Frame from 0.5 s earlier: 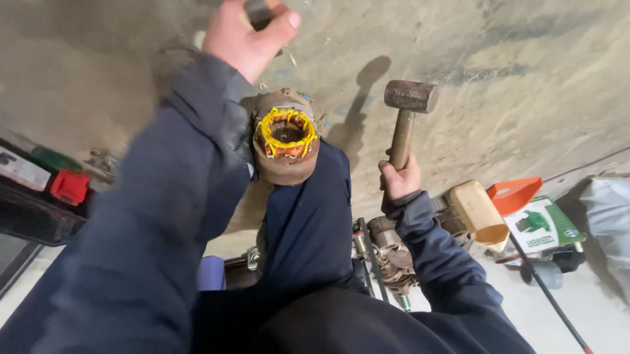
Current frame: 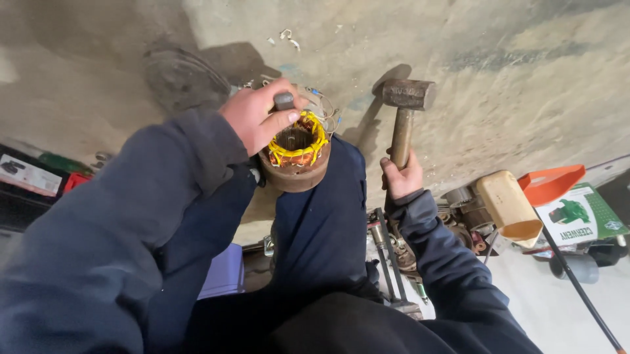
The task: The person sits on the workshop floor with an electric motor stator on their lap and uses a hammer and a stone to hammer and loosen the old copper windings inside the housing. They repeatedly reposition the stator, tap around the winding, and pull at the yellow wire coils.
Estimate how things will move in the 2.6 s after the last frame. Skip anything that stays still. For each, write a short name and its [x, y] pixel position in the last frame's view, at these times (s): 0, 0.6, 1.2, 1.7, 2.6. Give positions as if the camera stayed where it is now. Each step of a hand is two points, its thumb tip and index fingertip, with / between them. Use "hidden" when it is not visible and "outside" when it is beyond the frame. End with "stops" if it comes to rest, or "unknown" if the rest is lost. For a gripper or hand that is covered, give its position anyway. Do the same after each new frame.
dark grey chisel: [283, 102] [280, 153] [251, 107] [265, 97] [290, 79]
left hand: [297, 113]/[298, 103] [295, 179]/[285, 153] [274, 115]/[269, 108] [284, 123]/[291, 94] [294, 93]/[297, 76]
right hand: [383, 158]/[389, 151] [384, 146]/[387, 148] [385, 142]/[389, 142] [380, 139]/[390, 132] [380, 135]/[393, 125]

